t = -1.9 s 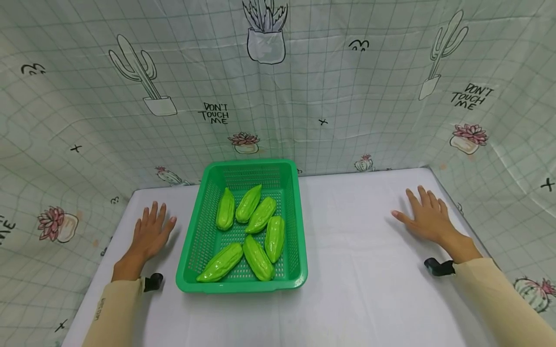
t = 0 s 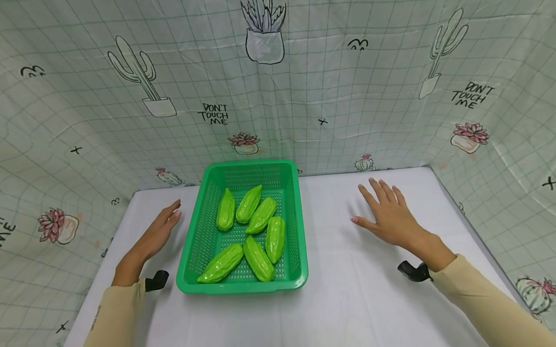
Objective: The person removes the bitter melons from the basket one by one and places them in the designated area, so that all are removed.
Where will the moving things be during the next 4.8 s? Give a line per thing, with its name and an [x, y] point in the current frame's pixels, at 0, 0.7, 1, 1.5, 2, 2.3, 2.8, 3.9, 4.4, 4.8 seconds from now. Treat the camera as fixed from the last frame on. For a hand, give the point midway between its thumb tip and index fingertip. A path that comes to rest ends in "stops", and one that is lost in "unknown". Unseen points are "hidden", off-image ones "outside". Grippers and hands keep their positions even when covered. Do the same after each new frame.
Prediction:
left hand: [185, 205] [196, 209] [198, 212] [198, 216] stops
right hand: [358, 202] [346, 206] [339, 208] [322, 212] [305, 214] [296, 216] [284, 218] [268, 225] [264, 228] [261, 228]

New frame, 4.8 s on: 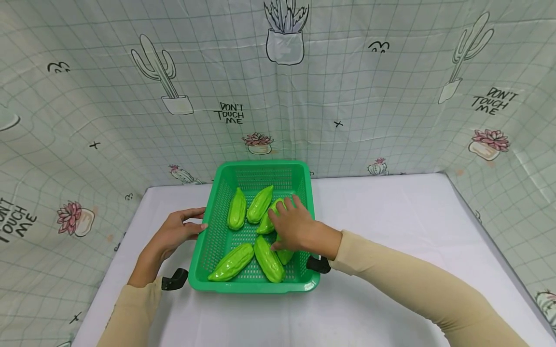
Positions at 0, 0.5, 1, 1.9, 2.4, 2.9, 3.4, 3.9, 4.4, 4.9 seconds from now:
green bitter melon: [284, 246] [284, 246] [285, 243] [285, 241] [285, 238] [290, 230] [302, 216] [325, 207] [347, 205] [357, 206]
right hand: [272, 229] [277, 233] [281, 238] [285, 246] [284, 244] [289, 235] [302, 223] [325, 214] [345, 211] [354, 211]

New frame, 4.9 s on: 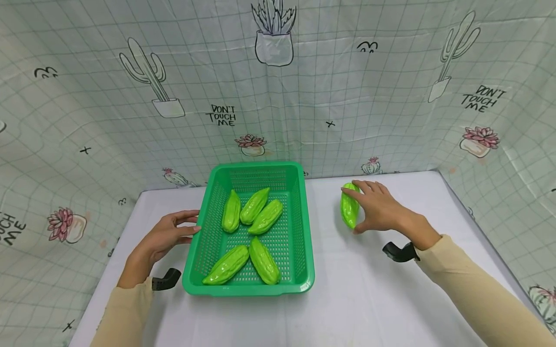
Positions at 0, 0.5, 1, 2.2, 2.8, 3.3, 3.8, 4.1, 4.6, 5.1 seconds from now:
right hand: [348, 210] [349, 209] [349, 209] [348, 212] [348, 211] [344, 209] [336, 211] [330, 215] [317, 220] [298, 226]

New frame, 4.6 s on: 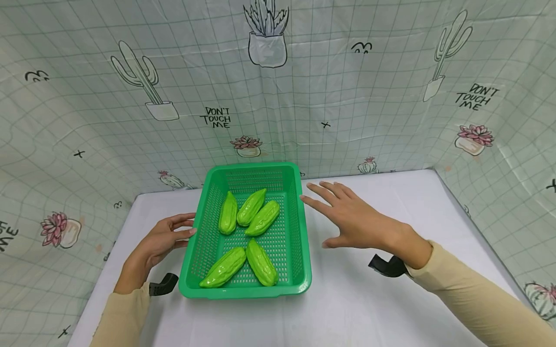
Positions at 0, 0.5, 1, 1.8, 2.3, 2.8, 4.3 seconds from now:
right hand: [313, 221] [294, 227] [279, 235] [261, 247] [256, 253] [255, 257] [260, 265]

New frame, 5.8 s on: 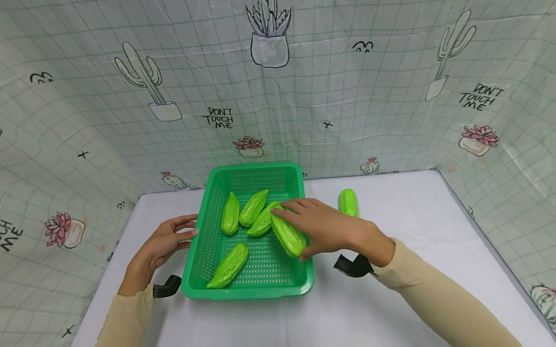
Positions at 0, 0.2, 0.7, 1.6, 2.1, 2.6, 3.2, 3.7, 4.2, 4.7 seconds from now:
green bitter melon: [288, 232] [298, 226] [327, 216] [369, 210] [374, 210] [373, 208] stops
right hand: [289, 234] [300, 227] [329, 219] [367, 214] [372, 212] stops

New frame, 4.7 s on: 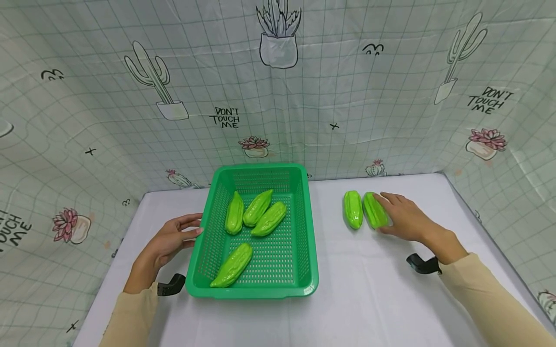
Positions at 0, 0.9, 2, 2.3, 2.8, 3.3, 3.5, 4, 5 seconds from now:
right hand: [375, 212] [345, 204] [291, 207] [284, 207] [274, 208] [267, 210] [265, 210] [267, 212] [267, 222]

